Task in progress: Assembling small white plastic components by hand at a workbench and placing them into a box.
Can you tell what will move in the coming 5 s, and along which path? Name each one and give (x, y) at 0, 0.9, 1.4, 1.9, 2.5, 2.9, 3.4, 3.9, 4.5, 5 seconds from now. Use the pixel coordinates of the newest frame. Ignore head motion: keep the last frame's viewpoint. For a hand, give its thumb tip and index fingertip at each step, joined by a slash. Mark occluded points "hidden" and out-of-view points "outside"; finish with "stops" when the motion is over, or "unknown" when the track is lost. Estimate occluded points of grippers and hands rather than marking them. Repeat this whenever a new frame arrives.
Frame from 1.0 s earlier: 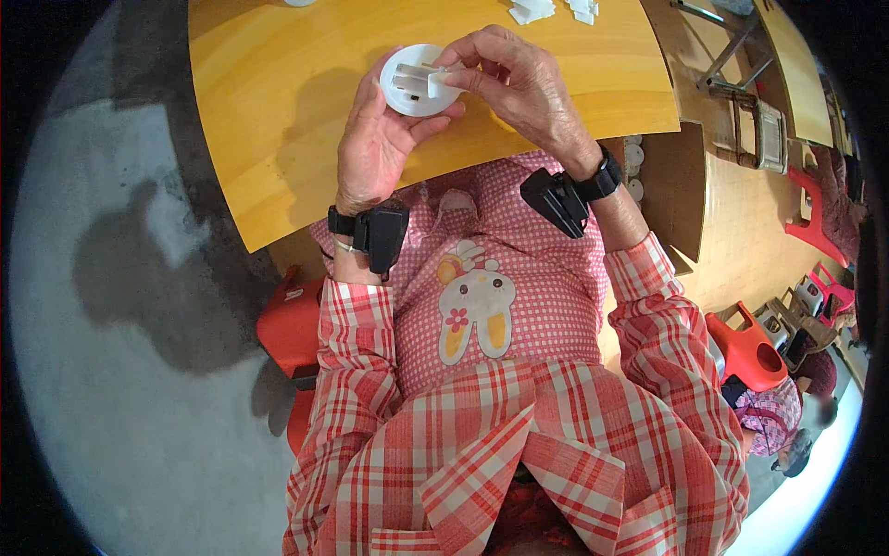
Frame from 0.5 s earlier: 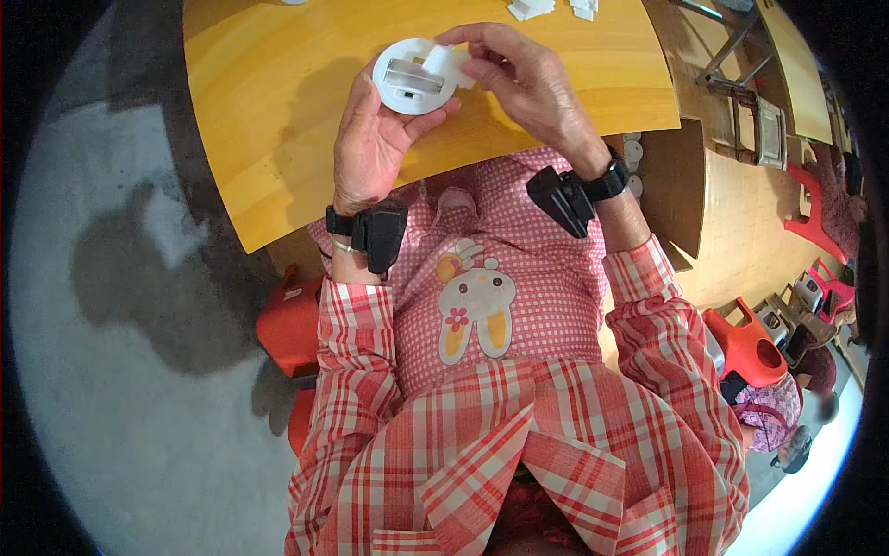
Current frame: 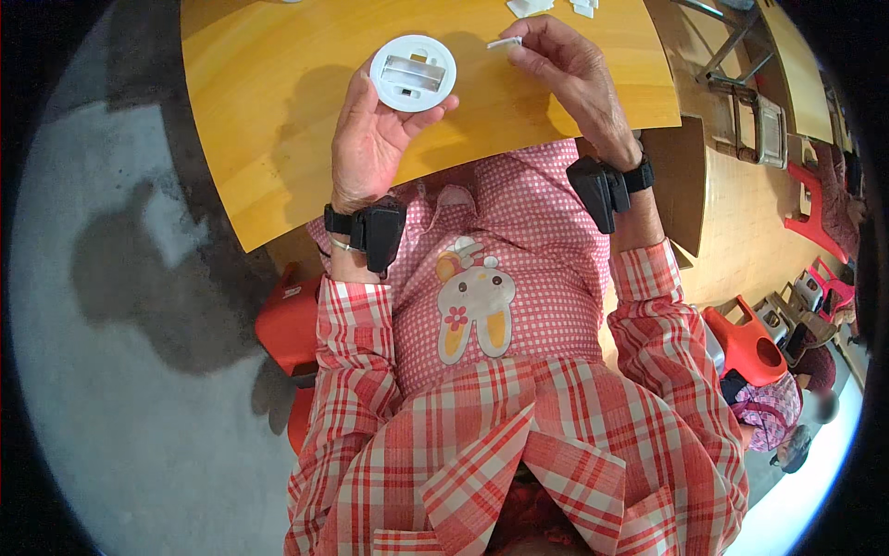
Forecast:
small white plastic battery cover: (504, 43) (412, 71) (413, 71) (413, 69) (412, 69) (415, 75) (413, 86) (422, 85) stops
right hand: (514, 57)/(505, 38) (435, 67)/(425, 48) (435, 65)/(427, 47) (437, 66)/(434, 43) (437, 64)/(434, 48) (455, 92)/(429, 65) (424, 92)/(437, 69) (434, 87)/(444, 75) (436, 89)/(441, 65) (443, 87)/(446, 61)

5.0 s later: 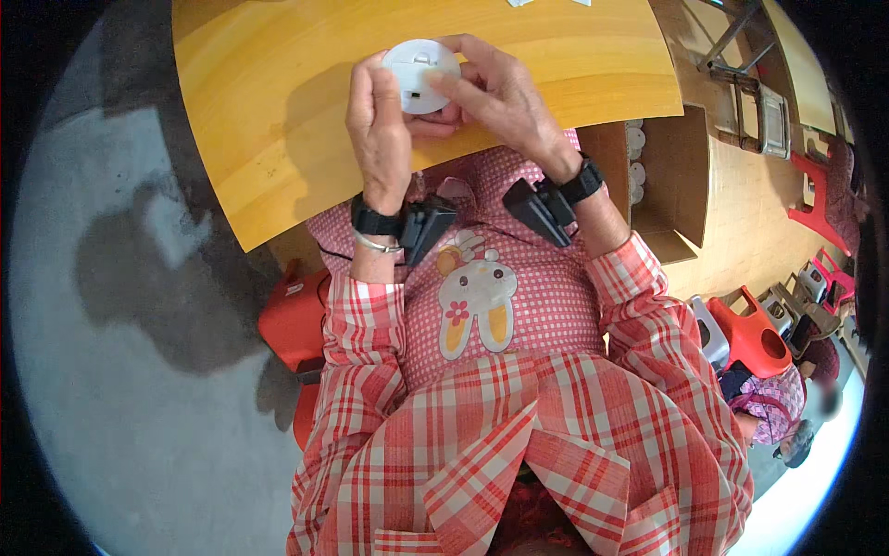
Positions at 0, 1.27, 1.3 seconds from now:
round white plastic housing: (420, 76) (559, 41) (614, 42)
small white plastic battery cover: (420, 74) (559, 38) (614, 39)
left hand: (388, 67)/(398, 55) (399, 76)/(403, 55) (404, 78)/(407, 58)
right hand: (439, 79)/(442, 53) (588, 42)/(570, 40) (633, 56)/(616, 51)

